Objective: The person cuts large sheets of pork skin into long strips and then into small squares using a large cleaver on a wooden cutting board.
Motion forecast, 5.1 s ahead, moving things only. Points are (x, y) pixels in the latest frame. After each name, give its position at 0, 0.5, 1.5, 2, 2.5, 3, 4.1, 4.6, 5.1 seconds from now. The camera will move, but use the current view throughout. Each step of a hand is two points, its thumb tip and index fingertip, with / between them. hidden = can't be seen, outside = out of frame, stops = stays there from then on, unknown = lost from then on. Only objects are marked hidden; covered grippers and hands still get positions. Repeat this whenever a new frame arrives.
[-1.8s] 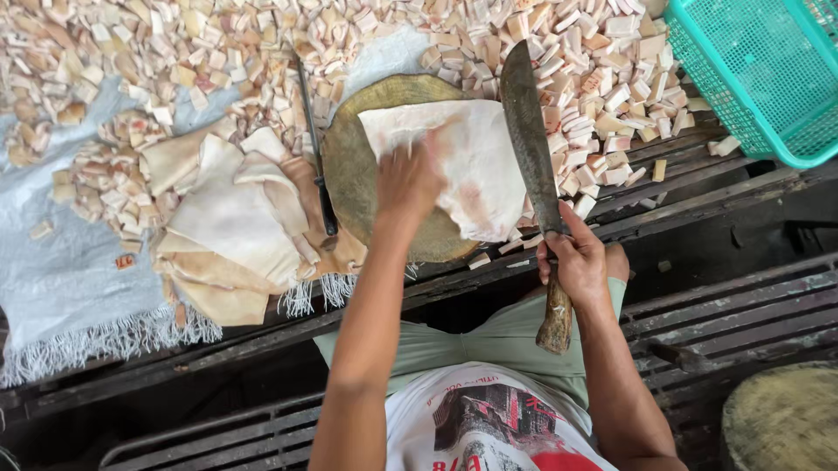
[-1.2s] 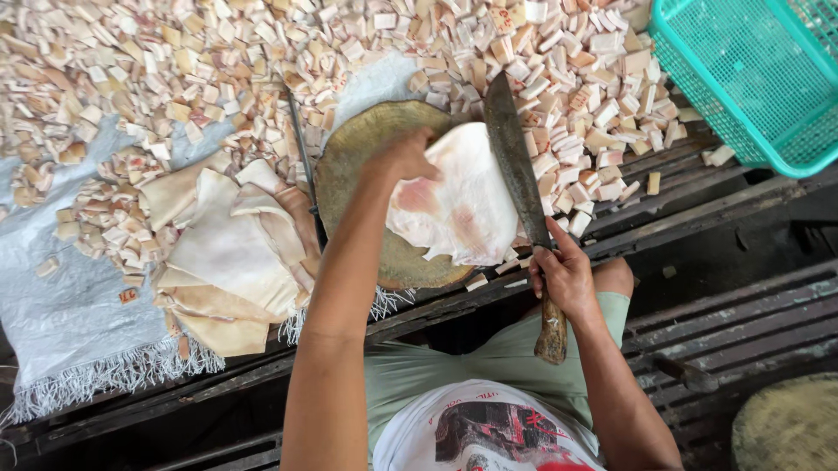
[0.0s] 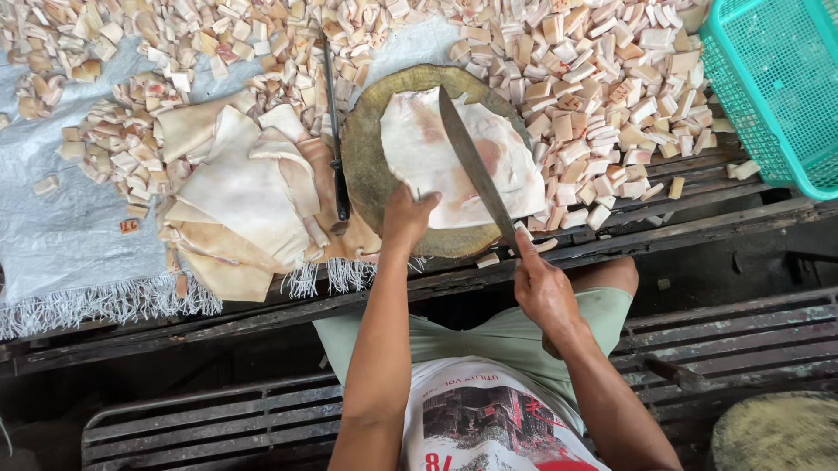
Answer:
large cleaver with wooden handle: (482, 183) (620, 150) (480, 182) (471, 209) (583, 132) (465, 209) (519, 201) (482, 212) (456, 209)
pale pork skin sheet: (452, 160) (450, 171) (430, 208) (419, 221) (417, 227) (392, 254) (417, 193) (394, 203) (345, 151)
left hand: (440, 193)/(414, 197) (433, 216)/(429, 213) (431, 258)/(430, 257) (424, 265)/(421, 254) (422, 272)/(422, 265) (379, 291)/(374, 267) (367, 201)/(365, 183) (365, 207)/(354, 187) (347, 143)/(329, 122)
right hand: (521, 269)/(523, 228) (602, 277)/(636, 245) (541, 294)/(548, 260) (523, 298)/(521, 261) (544, 271)/(571, 257) (514, 300)/(511, 261) (541, 281)/(552, 245) (528, 302)/(528, 262) (520, 297)/(513, 261)

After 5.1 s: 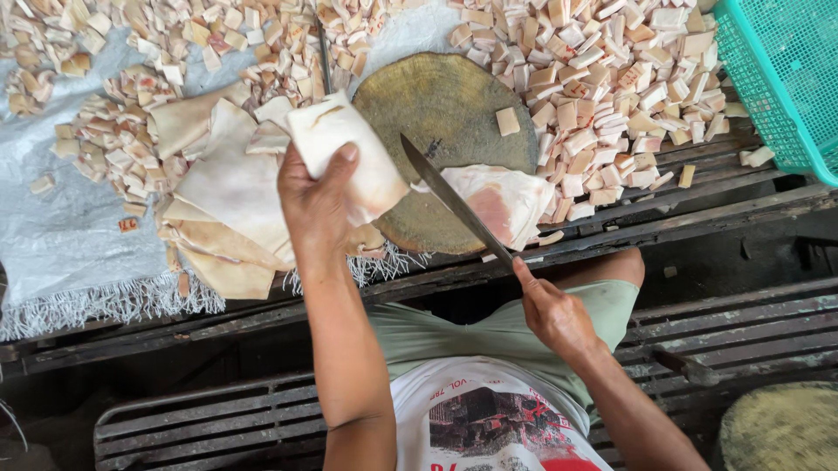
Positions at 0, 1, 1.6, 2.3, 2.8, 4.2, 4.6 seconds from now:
large cleaver with wooden handle: (461, 209) (516, 184) (609, 144) (479, 185) (650, 158) (446, 202) (490, 179)
pale pork skin sheet: (347, 154) (436, 220) (431, 222) (430, 227) (426, 227) (427, 226) (433, 221)
pork skin piece with pink patch: (500, 203) (543, 167) (520, 171) stops
left hand: (349, 146)/(330, 125) (393, 236)/(386, 221) (393, 241)/(387, 230) (398, 246)/(389, 237) (396, 249)/(388, 241) (410, 245)/(394, 240) (423, 231)/(409, 223)
right hand: (527, 298)/(519, 262) (552, 277)/(557, 238) (603, 280)/(637, 252) (528, 290)/(528, 254) (597, 293)/(634, 271) (510, 299)/(500, 258) (529, 273)/(529, 233)

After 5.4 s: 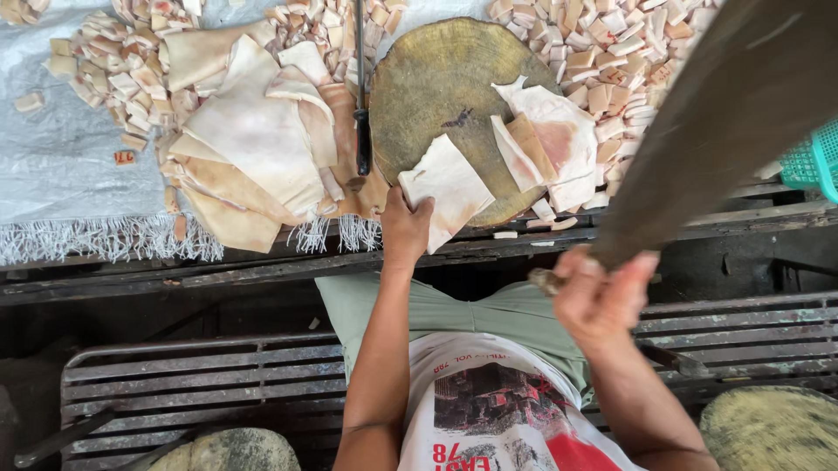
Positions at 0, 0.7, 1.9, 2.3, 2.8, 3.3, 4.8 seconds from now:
large cleaver with wooden handle: (694, 137) (499, 155) (481, 161) (478, 152) (472, 176) (484, 154) (573, 176)
pale pork skin sheet: (448, 188) (468, 183) (461, 187) (459, 187) (461, 200) (470, 202) (521, 116)
left hand: (429, 197)/(412, 190) (458, 194)/(440, 182) (432, 146)/(423, 149) (421, 169)/(417, 164) (455, 186)/(422, 158) (454, 191)/(448, 176) (545, 142)/(499, 87)
right hand: (594, 252)/(629, 230) (538, 255)/(541, 218) (522, 259)/(524, 221) (527, 256)/(531, 217) (521, 270)/(521, 231) (523, 246)/(528, 208) (571, 241)/(587, 210)

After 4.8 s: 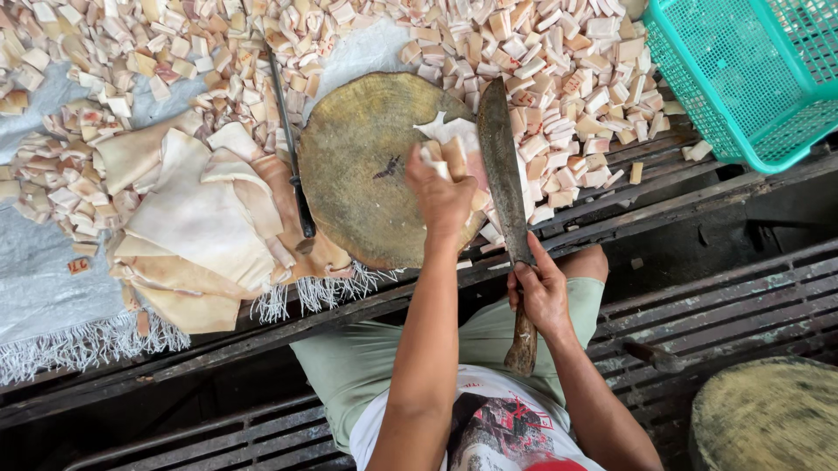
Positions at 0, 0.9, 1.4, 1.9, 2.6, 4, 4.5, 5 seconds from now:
large cleaver with wooden handle: (508, 203) (503, 189) (509, 187) (541, 185) (474, 208) (463, 196) (459, 204) (445, 209)
pale pork skin sheet: (443, 157) (364, 147) (360, 122) (361, 144) stops
pork skin piece with pink patch: (478, 154) (478, 154) (478, 154) (497, 163) (415, 230) (425, 232) stops
left hand: (470, 179)/(409, 139) (471, 186)/(448, 177) (400, 133)/(374, 105) (503, 179)/(474, 169) (407, 211)/(404, 196) (400, 249)/(363, 232) (391, 240)/(374, 228) (398, 234)/(389, 216)
right hand: (520, 267)/(530, 233) (513, 255)/(525, 218) (517, 256)/(530, 219) (539, 251)/(559, 217) (509, 293)/(512, 255) (515, 296)/(513, 254) (510, 303)/(507, 262) (500, 308)/(496, 267)

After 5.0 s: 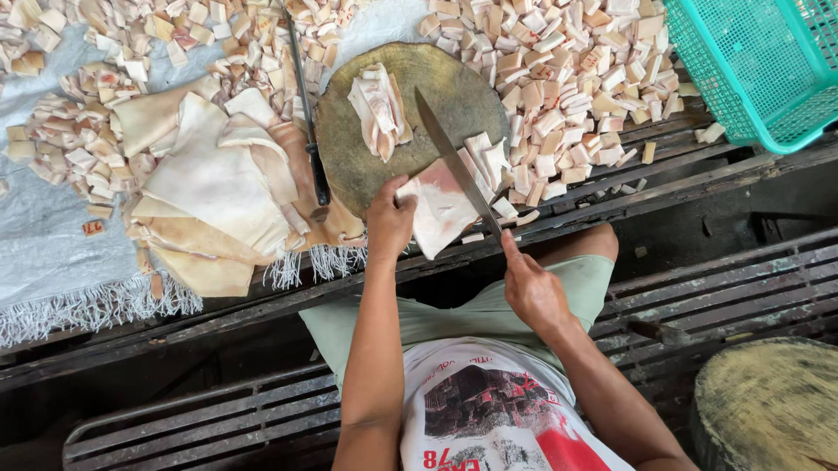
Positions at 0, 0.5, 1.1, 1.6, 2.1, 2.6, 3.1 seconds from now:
large cleaver with wooden handle: (461, 173) (482, 188) (455, 182) (485, 192) (479, 165) (683, 152) (463, 182)
pork skin piece with pink patch: (443, 199) (448, 197) (446, 195) (450, 193) (455, 191) (460, 178) (483, 165)
left hand: (413, 199)/(404, 182) (410, 200)/(402, 183) (417, 192)/(407, 176) (418, 189)/(411, 174) (422, 188)/(415, 178) (388, 192)/(383, 184) (453, 193)/(443, 177)
right hand: (511, 271)/(509, 230) (526, 272)/(523, 238) (508, 276)/(507, 236) (524, 272)/(526, 238) (520, 272)/(523, 236) (567, 283)/(596, 252) (507, 267)/(506, 228)

